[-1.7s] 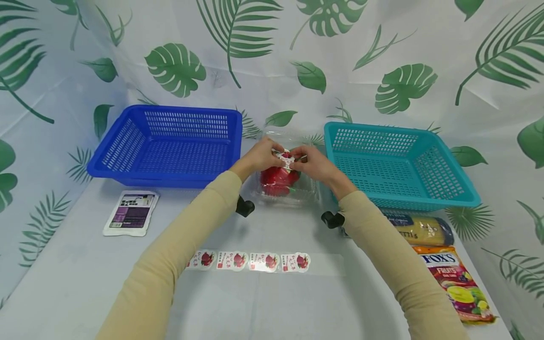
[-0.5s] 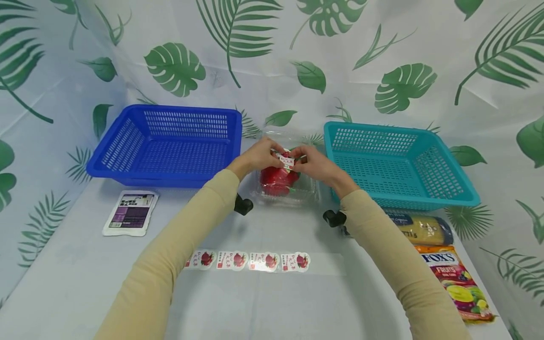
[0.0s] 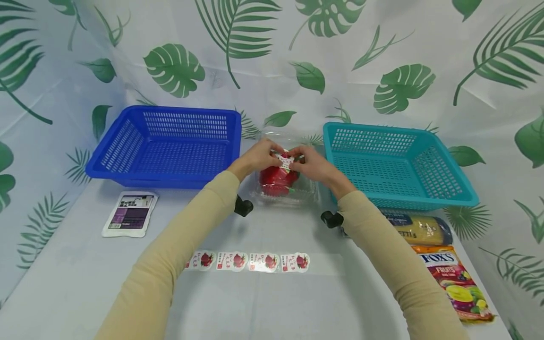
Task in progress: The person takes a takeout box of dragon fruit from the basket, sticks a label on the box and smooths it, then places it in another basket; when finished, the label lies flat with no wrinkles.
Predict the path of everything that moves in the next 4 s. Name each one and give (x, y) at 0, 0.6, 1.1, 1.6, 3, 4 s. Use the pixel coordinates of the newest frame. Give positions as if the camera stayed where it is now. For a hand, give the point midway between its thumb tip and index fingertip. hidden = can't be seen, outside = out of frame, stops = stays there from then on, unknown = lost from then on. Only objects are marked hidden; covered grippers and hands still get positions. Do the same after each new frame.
left hand: (292, 159) (293, 158) (294, 159) (293, 158) (292, 160) (274, 174)
right hand: (297, 160) (297, 159) (298, 161) (298, 160) (298, 161) (312, 175)

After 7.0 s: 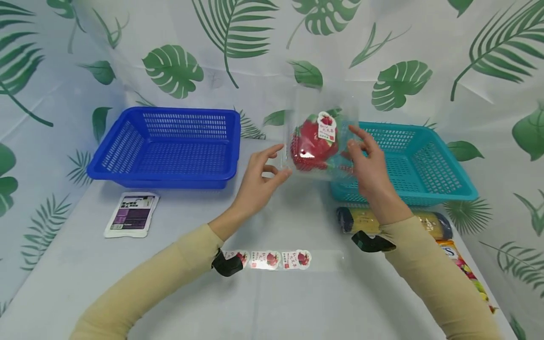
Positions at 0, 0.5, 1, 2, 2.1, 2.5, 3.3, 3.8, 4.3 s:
clear plastic box of dragon fruit: (318, 138) (352, 114) (356, 117) (386, 154) (385, 155) (383, 160) (379, 164) stops
white dragon fruit label sticker: (326, 127) (361, 104) (366, 108) (390, 139) (389, 140) (384, 148) (385, 154) stops
left hand: (296, 159) (330, 168) (346, 165) stops
right hand: (360, 133) (395, 117) (399, 120) (423, 136) (421, 138) (418, 144) (411, 161) stops

